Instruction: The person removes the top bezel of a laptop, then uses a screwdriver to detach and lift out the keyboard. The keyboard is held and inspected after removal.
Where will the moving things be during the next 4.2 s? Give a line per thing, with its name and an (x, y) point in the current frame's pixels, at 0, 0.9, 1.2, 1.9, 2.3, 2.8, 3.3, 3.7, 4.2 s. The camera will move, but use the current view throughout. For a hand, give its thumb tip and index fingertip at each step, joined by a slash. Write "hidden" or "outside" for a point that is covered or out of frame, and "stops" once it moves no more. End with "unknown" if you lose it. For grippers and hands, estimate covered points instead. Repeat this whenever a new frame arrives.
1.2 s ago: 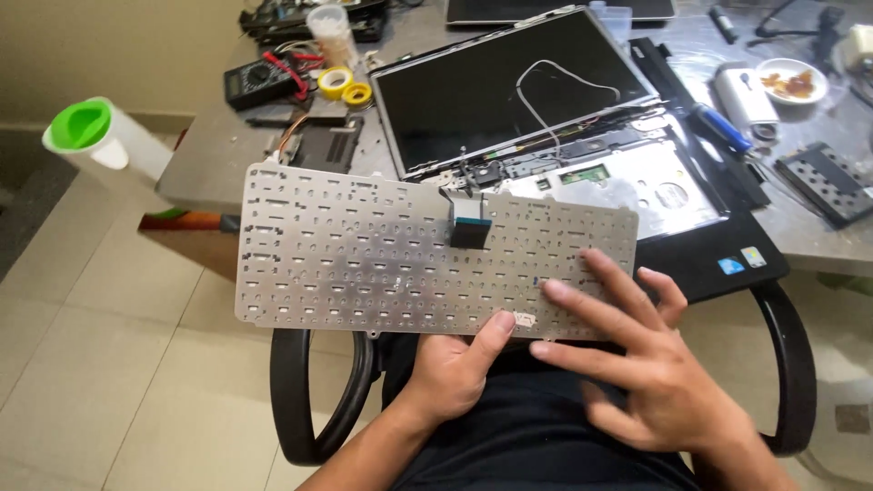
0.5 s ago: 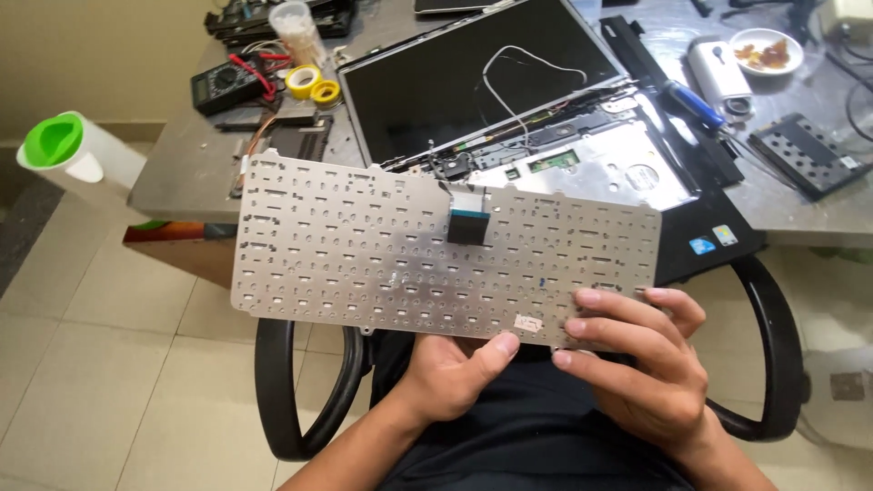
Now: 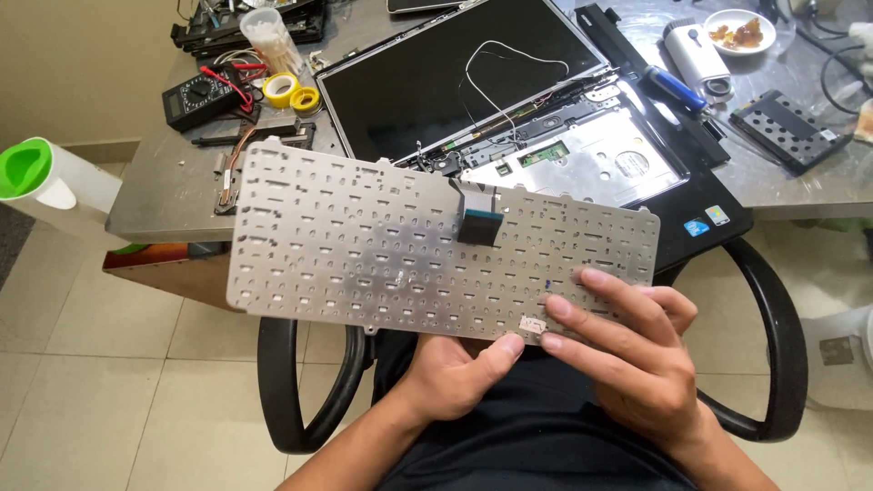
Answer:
black laptop keyboard with silver backplate: (443, 254) (452, 255) (432, 254) (528, 223) (655, 187) (619, 207) (583, 219) stops
left hand: (516, 340)/(531, 295) (506, 336)/(515, 302) (461, 306)/(462, 267) (545, 374)/(546, 319) (530, 334)/(512, 250) (396, 264)/(421, 222) (471, 287)/(456, 346) (475, 289)/(465, 336) (474, 292)/(467, 330)
right hand: (583, 347)/(545, 336) (566, 362)/(579, 350) (586, 394)/(602, 350) (611, 220)/(624, 204) (730, 218)/(757, 215) (658, 256)/(642, 268) (597, 282)/(576, 283) (591, 283)/(583, 268) (589, 286)/(585, 260)

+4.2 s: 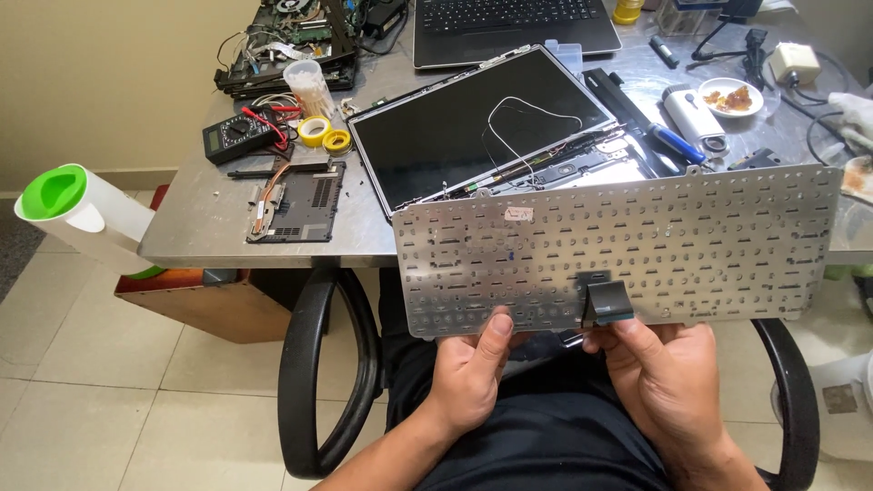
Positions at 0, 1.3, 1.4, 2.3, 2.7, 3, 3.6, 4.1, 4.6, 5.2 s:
black laptop keyboard with silver backplate: (614, 254) (634, 337) (626, 368) (586, 295) (484, 250) (492, 255) (513, 257) (511, 258) (526, 288) (418, 288)
left hand: (504, 320)/(497, 358) (497, 323)/(485, 290) (510, 329)/(489, 290) (525, 335)/(526, 289) (495, 311)/(456, 262) (472, 304)/(511, 306) (474, 311)/(515, 319) (496, 319)/(524, 316) (480, 344)/(492, 267) (446, 374)/(444, 334)
right hand: (616, 316)/(611, 292) (680, 348)/(688, 345) (730, 348)/(695, 351) (671, 313)/(710, 271) (633, 300)/(623, 280) (645, 295)/(638, 277) (673, 295)/(651, 270) (651, 296)/(652, 277) (639, 349)/(654, 349) (570, 293)/(566, 258)

